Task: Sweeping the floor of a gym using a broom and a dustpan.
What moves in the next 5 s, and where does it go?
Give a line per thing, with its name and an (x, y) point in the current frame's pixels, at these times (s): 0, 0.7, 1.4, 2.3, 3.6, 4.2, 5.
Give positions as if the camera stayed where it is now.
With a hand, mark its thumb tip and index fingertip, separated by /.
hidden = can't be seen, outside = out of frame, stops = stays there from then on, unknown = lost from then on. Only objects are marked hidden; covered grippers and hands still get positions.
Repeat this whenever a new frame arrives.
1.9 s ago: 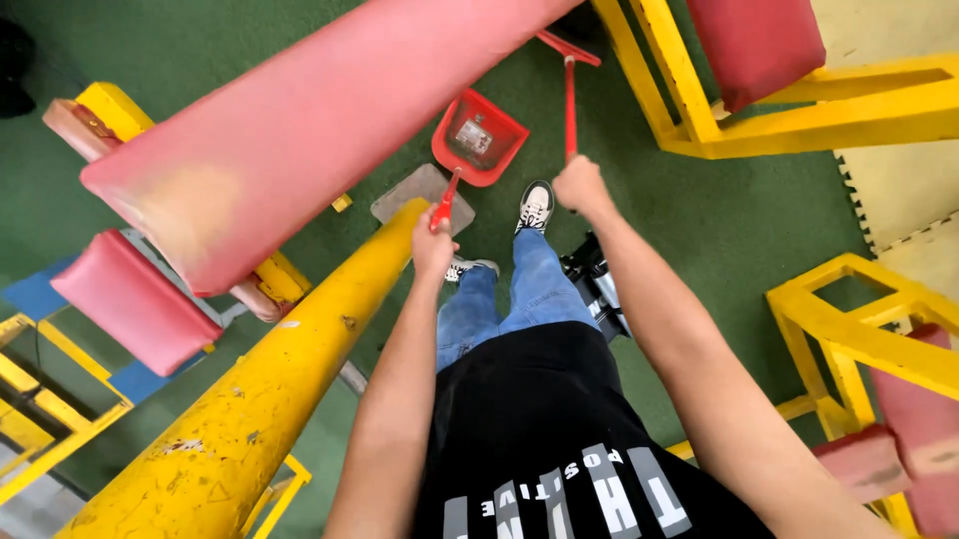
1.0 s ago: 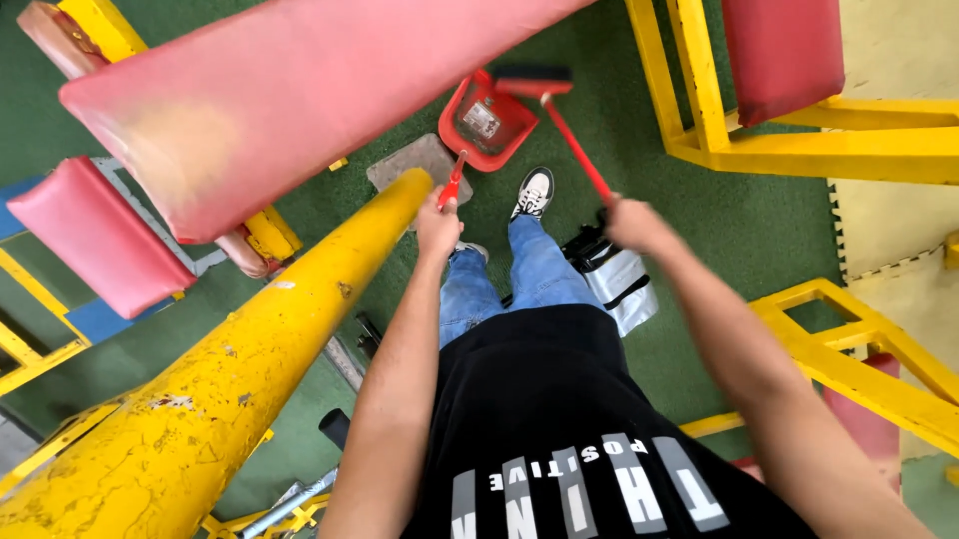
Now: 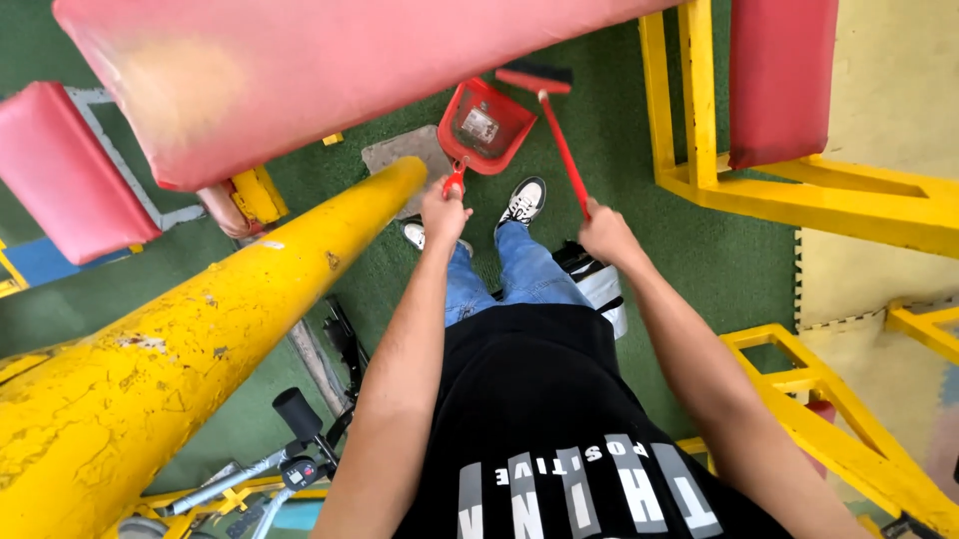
red long-handled dustpan: (482, 130) (476, 133) (469, 140) (498, 152) (497, 205) (503, 200) (475, 215)
red broom with black bristles: (559, 138) (554, 114) (539, 163) (547, 187) (525, 263) (603, 210) (572, 210)
left hand: (455, 183)/(451, 175) (459, 195)/(454, 185) (456, 201)/(455, 189) (468, 202)/(467, 188) (463, 228)/(466, 212) (456, 222)/(457, 213) (441, 279)/(441, 266)
right hand: (587, 228)/(588, 203) (588, 202)/(587, 181) (575, 238)/(572, 228) (593, 272)/(583, 251) (512, 334)/(517, 305) (578, 287)/(586, 269) (629, 288)/(626, 251)

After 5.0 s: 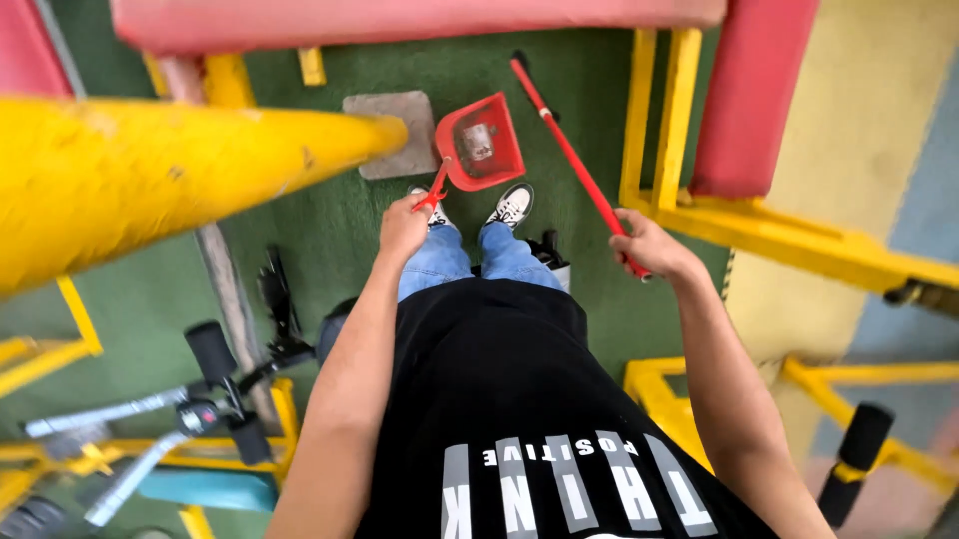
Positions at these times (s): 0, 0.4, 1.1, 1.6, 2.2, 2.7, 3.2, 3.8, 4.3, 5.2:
red long-handled dustpan: (477, 147) (423, 162) (429, 164) (469, 194) (475, 211) (474, 225) (453, 289) (319, 372) (223, 415) outside
red broom with black bristles: (574, 159) (510, 172) (514, 131) (577, 103) (568, 118) (544, 183) (519, 220) (381, 320) (252, 355) (0, 260)
left hand: (427, 205)/(429, 194) (383, 234)/(388, 223) (412, 223)/(413, 215) (497, 241)/(489, 233) (500, 249)/(491, 243) (490, 255)/(484, 251) (450, 352)/(444, 343) (349, 401)/(346, 390) (277, 439)/(271, 427) (33, 348)/(37, 335)
right hand: (613, 242)/(614, 212) (553, 217)/(554, 196) (553, 185)/(554, 163) (622, 151)/(615, 142) (645, 157)/(628, 141) (641, 185)/(613, 170) (613, 198)/(584, 184) (443, 314)/(428, 284) (315, 361)/(299, 332) (62, 281)/(56, 251)

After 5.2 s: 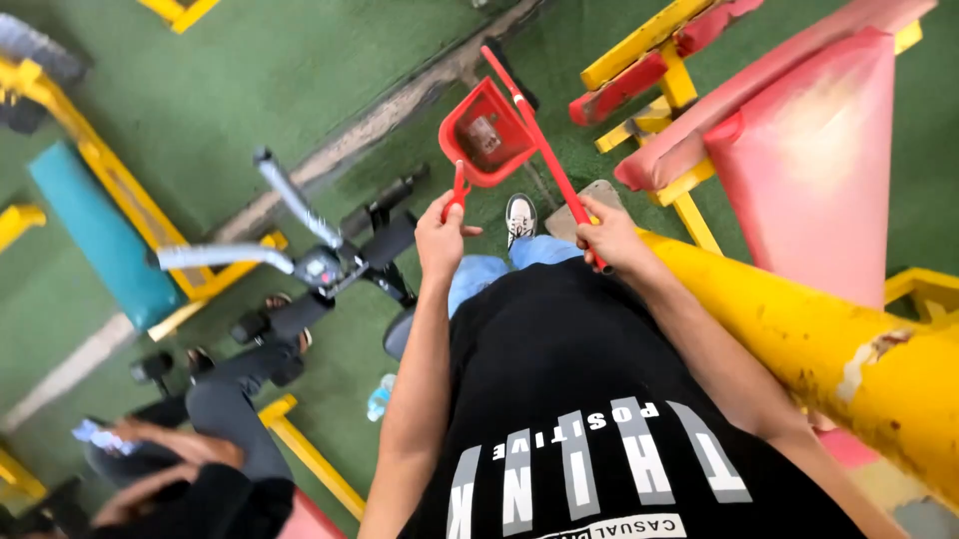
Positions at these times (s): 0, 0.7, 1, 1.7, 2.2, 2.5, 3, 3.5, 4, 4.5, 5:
red long-handled dustpan: (485, 138) outside outside outside outside outside outside outside outside outside outside
red broom with black bristles: (548, 154) outside outside outside outside outside outside outside outside outside outside
left hand: (456, 204)/(456, 190) outside outside outside outside outside outside outside outside outside outside
right hand: (579, 233)/(577, 195) outside outside outside outside outside outside outside outside outside outside

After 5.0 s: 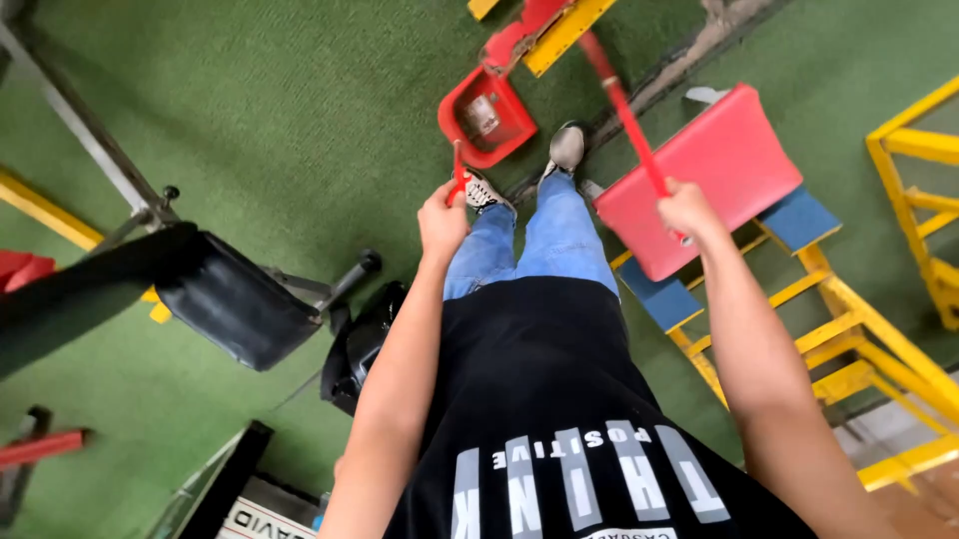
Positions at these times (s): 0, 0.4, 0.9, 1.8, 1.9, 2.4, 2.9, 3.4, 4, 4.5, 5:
red long-handled dustpan: (484, 120) (479, 135) (458, 137) (298, 122) (259, 101) outside outside outside outside outside outside
red broom with black bristles: (631, 126) (561, 179) (568, 145) (389, 136) (361, 115) outside outside outside outside outside outside
left hand: (461, 193)/(459, 180) (469, 197)/(461, 182) (442, 198)/(432, 186) (282, 222)/(281, 209) (258, 210)/(256, 196) (40, 63)/(49, 55) outside outside outside outside outside
right hand: (668, 207)/(659, 180) (576, 251)/(580, 234) (558, 224)/(561, 218) (462, 216)/(454, 183) (433, 194)/(425, 162) outside outside outside (316, 2)/(320, 6) outside outside

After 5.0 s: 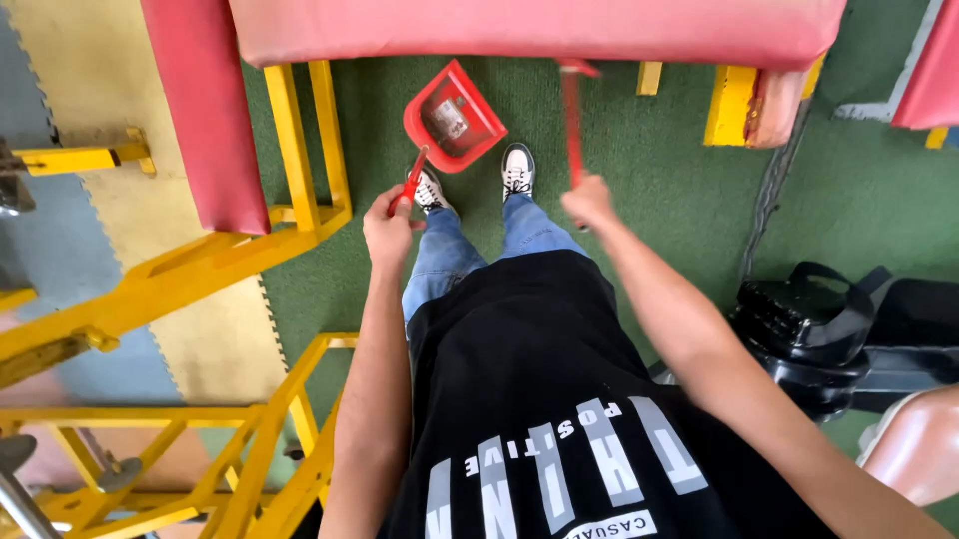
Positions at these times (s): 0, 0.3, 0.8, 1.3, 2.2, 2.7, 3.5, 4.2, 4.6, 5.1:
red long-handled dustpan: (451, 121) (434, 115) (400, 123) (374, 125) (364, 126) (357, 124) (357, 125) (372, 115) (395, 111) (409, 107)
red broom with black bristles: (574, 132) (505, 124) (463, 124) (451, 126) (435, 102) (441, 98) (413, 120) (464, 95) (489, 99) (522, 141)
left hand: (404, 198)/(404, 186) (388, 181)/(388, 173) (342, 199)/(350, 192) (338, 191)/(345, 185) (358, 200)/(361, 192) (356, 184)/(358, 176) (380, 180)/(378, 173) (389, 177)/(389, 168) (409, 171)/(405, 159) (427, 172)/(427, 158)
right hand: (575, 196)/(575, 184) (521, 178)/(516, 160) (474, 201)/(479, 177) (488, 204)/(484, 173) (471, 169)/(465, 137) (482, 156)/(471, 130) (490, 162)/(475, 141) (504, 165)/(497, 144) (528, 168)/(520, 150) (559, 225)/(562, 195)

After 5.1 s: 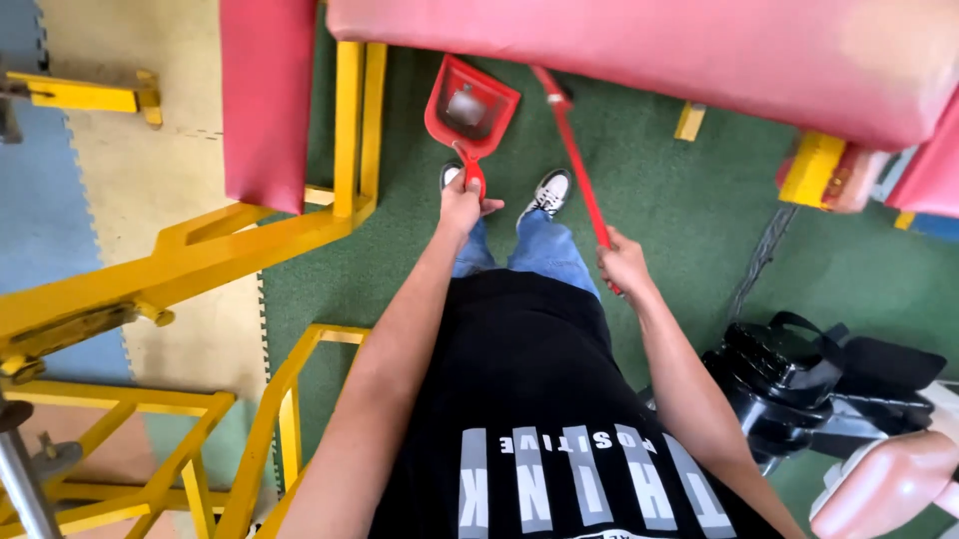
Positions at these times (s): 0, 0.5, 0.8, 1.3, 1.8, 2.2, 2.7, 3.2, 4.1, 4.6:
red long-handled dustpan: (469, 111) (541, 127) (550, 124) (539, 125) (483, 157) (416, 201) (392, 226) (392, 232) (386, 238) (399, 228)
red broom with black bristles: (577, 165) (625, 180) (630, 171) (608, 172) (602, 150) (520, 171) (477, 140) (496, 140) (481, 151) (491, 213)
left hand: (476, 178)/(474, 164) (519, 186)/(508, 177) (546, 179)/(542, 169) (524, 180)/(516, 172) (465, 231)/(464, 219) (428, 280)/(426, 266) (404, 298)/(400, 285) (394, 301)/(389, 286) (400, 303)/(393, 288) (403, 285)/(399, 273)
right hand: (601, 251)/(605, 222) (625, 239)/(624, 231) (652, 237)/(651, 209) (654, 254)/(645, 226) (649, 216)/(636, 204) (576, 230)/(572, 202) (517, 206)/(514, 184) (562, 207)/(549, 178) (523, 218)/(525, 207) (557, 277)/(551, 245)

